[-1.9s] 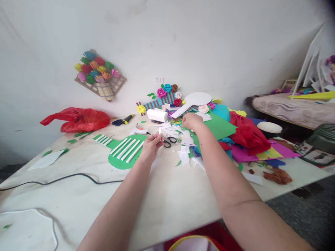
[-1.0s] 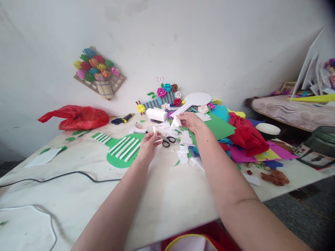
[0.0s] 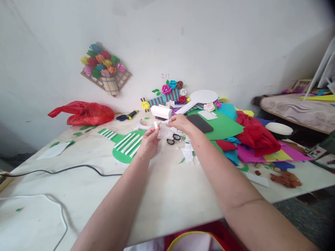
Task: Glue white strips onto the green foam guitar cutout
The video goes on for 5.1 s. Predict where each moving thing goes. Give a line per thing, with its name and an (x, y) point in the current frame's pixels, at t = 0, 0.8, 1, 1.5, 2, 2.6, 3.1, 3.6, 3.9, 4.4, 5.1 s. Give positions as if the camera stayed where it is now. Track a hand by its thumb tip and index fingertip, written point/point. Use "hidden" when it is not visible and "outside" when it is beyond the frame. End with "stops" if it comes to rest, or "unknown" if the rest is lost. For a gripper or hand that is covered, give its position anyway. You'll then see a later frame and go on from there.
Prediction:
small rolled white paper strip: (156, 125) (160, 128) (160, 130) (161, 132) (156, 129) (154, 129) (154, 128) (153, 128) stops
ragged white tissue scrap: (164, 131) (165, 137) (165, 137) (164, 138) (161, 136) (161, 133) (161, 131) (161, 130) stops
left hand: (159, 131)/(157, 131) (163, 132)/(162, 133) (165, 134)/(162, 136) (165, 136)/(162, 138) (157, 129)/(159, 129) (161, 131)/(158, 135) (159, 131)/(159, 129) (157, 129)/(158, 129) stops
right hand: (167, 126)/(169, 126) (164, 128)/(169, 127) (164, 127)/(168, 127) (160, 130)/(166, 130) (162, 128)/(164, 128) (162, 122)/(165, 127) (162, 127)/(164, 126) stops

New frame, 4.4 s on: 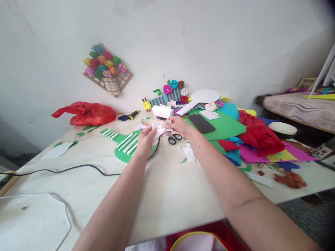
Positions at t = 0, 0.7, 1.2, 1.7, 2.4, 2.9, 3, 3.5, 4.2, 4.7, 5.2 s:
small rolled white paper strip: (154, 126) (153, 127) (152, 125) (154, 126) (153, 127) (153, 127) (153, 127) (156, 128) (157, 129) (159, 130) (161, 130)
left hand: (158, 130)/(158, 127) (156, 128)/(158, 128) (156, 127)/(158, 128) (158, 129)/(159, 129) (156, 130)/(157, 129) (156, 130)/(156, 128) (156, 130)/(156, 128) (153, 129)/(155, 128) (158, 132)/(157, 128) (159, 133)/(158, 129) (163, 135)/(161, 129)

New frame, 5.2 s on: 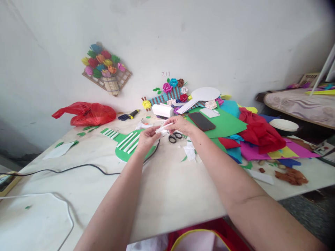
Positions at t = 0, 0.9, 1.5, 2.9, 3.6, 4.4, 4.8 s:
ragged white tissue scrap: (164, 132) (162, 136) (165, 137) (162, 134) (168, 126) (178, 122) (178, 121)
left hand: (163, 134)/(161, 128) (163, 132)/(162, 135) (165, 136)/(164, 138) (158, 128)/(160, 129) (163, 135)/(162, 131) (165, 130)/(165, 132) (166, 131)/(167, 134)
right hand: (164, 129)/(165, 126) (160, 129)/(165, 129) (162, 133)/(164, 132) (161, 135)/(166, 133) (172, 125)/(177, 122) (185, 118)/(184, 118) (167, 136)/(168, 130)

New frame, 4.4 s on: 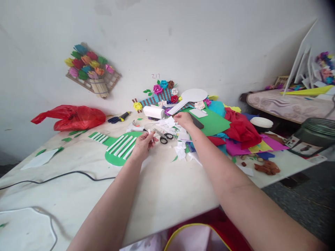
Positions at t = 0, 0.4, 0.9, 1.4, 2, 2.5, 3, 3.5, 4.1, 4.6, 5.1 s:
small rolled white paper strip: (150, 132) (152, 132) (144, 130) (143, 131) (139, 127) (137, 123) (141, 125) (139, 124) (139, 125) (138, 127) (141, 128)
white paper roll: (154, 112) (154, 112) (154, 112) (154, 112) (154, 112) (152, 111) (153, 112) (152, 112) (151, 106) (147, 100) (152, 93)
left hand: (155, 132)/(156, 134) (157, 133)/(158, 136) (150, 129)/(150, 133) (149, 130)/(149, 135) (144, 123)/(147, 126) (141, 120)/(144, 123) (142, 119)/(145, 122) (142, 120)/(143, 123) (136, 118)/(134, 128) (134, 120)/(135, 120) (139, 120)/(140, 119)
right hand: (175, 119)/(174, 120) (158, 138)/(159, 132) (167, 134)/(164, 128) (162, 135)/(161, 134) (161, 121)/(160, 119) (156, 112)/(158, 110) (164, 108)/(167, 109) (156, 116)/(161, 110) (155, 110)/(161, 106) (157, 107)/(156, 107) (163, 101)/(162, 99)

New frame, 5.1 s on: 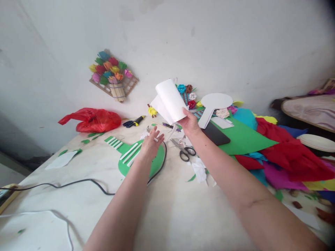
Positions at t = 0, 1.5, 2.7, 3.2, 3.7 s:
white paper roll: (172, 100) (162, 126) (176, 124) (178, 125) (176, 129)
white tissue sheet: (160, 109) (151, 126) (156, 130) (156, 132) (154, 135)
left hand: (155, 129)/(156, 127) (153, 127)/(157, 131) (145, 132)/(148, 129) (136, 128)/(143, 128) (139, 119)/(138, 114)
right hand: (183, 110)/(182, 107) (160, 132)/(160, 123) (181, 119)/(174, 120) (182, 121)/(175, 120) (180, 126)/(172, 126)

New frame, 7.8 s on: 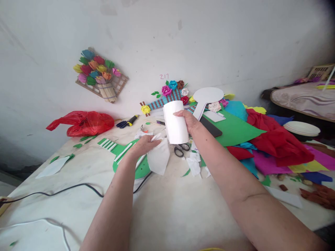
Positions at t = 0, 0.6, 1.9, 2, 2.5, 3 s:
white paper roll: (176, 123) (169, 126) (175, 111) (172, 115) (169, 116) (173, 114)
white tissue sheet: (159, 155) (160, 153) (155, 137) (154, 137) (155, 137) (158, 138)
left hand: (162, 142)/(158, 146) (166, 142)/(163, 143) (152, 129)/(151, 129) (152, 129)/(151, 129) (152, 128)/(151, 128) (152, 128)/(153, 130)
right hand: (175, 116)/(171, 112) (165, 121)/(165, 103) (177, 107)/(187, 105) (176, 111)/(186, 110) (174, 112)/(181, 109) (152, 115)/(156, 126)

